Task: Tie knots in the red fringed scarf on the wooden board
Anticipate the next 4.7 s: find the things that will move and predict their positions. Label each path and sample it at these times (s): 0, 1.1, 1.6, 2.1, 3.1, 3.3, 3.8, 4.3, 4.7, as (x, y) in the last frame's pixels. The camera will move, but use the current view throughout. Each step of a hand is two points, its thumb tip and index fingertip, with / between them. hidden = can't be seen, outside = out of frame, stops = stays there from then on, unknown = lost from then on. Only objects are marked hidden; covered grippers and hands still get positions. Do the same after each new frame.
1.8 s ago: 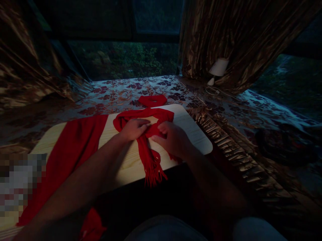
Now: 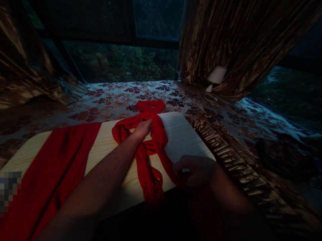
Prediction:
red fringed scarf: (150, 146) (140, 141) (138, 142) (138, 138) (139, 132) (139, 134) (137, 134) stops
left hand: (154, 118)/(155, 125) (124, 138)/(125, 128) (98, 127)/(95, 123) unknown
right hand: (185, 186)/(182, 181) (148, 127)/(147, 118) (168, 111)/(164, 116) (159, 117)/(158, 120) (128, 157)/(131, 141) (131, 166)/(122, 155) (138, 215)/(133, 214) (157, 126)/(157, 127) (161, 125)/(160, 126)

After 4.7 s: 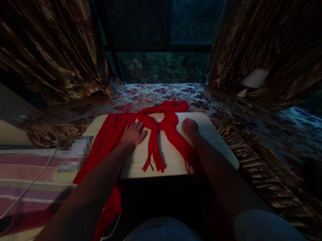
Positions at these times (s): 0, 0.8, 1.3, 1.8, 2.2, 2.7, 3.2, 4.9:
right hand: (185, 123)/(184, 124) (184, 123)/(183, 124) (182, 124)/(182, 124) (185, 121)/(185, 122) (184, 122)/(184, 123) (184, 123)/(184, 124) (181, 138)/(182, 140) (166, 131)/(162, 122)

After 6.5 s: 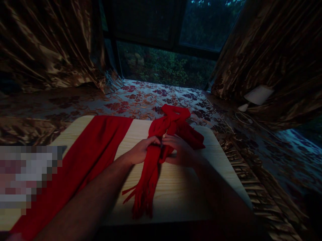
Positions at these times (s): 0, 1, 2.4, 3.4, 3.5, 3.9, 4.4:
red fringed scarf: (161, 133) (169, 131) (172, 141) (171, 135) (170, 135) (158, 130) (165, 131)
right hand: (167, 158)/(166, 148) (160, 155)/(162, 139) (174, 154)/(174, 155) (201, 132)/(206, 138) (202, 138)/(207, 140) (164, 129)/(167, 120) (182, 135)/(181, 133)

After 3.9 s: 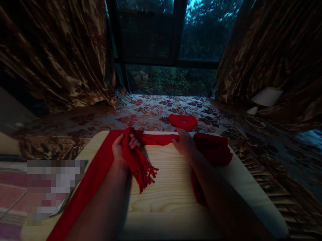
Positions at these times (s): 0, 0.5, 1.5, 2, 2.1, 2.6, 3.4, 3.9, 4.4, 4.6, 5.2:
red fringed scarf: (169, 140) (175, 140) (175, 139) (173, 145) (173, 144) (172, 148) (170, 150) (171, 154) (170, 154) (170, 154) (173, 154)
left hand: (124, 132)/(131, 136) (127, 132)/(134, 135) (117, 133)/(125, 132) (90, 134)/(96, 129) (92, 134)/(98, 129) (125, 134)/(109, 119) (133, 143)/(134, 141) (131, 145)/(130, 145) (135, 148)/(132, 143) (139, 150)/(137, 148) (137, 152)/(136, 152)
right hand: (174, 138)/(176, 130) (192, 143)/(191, 141) (182, 139)/(185, 144) (186, 144)/(186, 140) (186, 145)/(186, 143) (187, 144)/(185, 140) (179, 151)/(180, 151) (182, 155)/(184, 156) (181, 150)/(180, 151) (182, 154)/(183, 155) (187, 151)/(188, 152)

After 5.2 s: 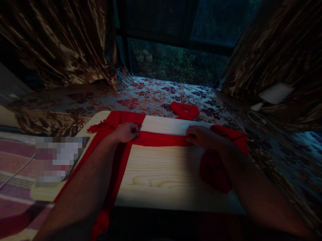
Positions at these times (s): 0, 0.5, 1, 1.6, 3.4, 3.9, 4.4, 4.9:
red fringed scarf: (174, 141) (177, 144) (177, 140) (179, 139) (178, 138) (174, 139) (176, 130) (175, 141)
right hand: (188, 139)/(189, 140) (194, 154)/(194, 149) (200, 151)/(195, 151) (210, 143)/(210, 144) unknown

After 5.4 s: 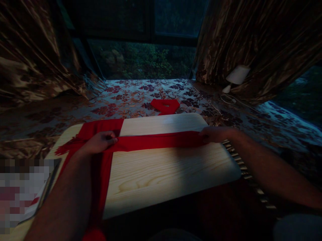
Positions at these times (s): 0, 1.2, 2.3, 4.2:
red fringed scarf: (158, 141) (163, 135) (171, 135) (165, 136)
left hand: (120, 140)/(113, 142) (120, 140)/(114, 144) (122, 144)/(121, 141) (119, 137)/(116, 139)
right hand: (205, 143)/(203, 144) (213, 134)/(209, 131) (228, 125)/(226, 125) unknown

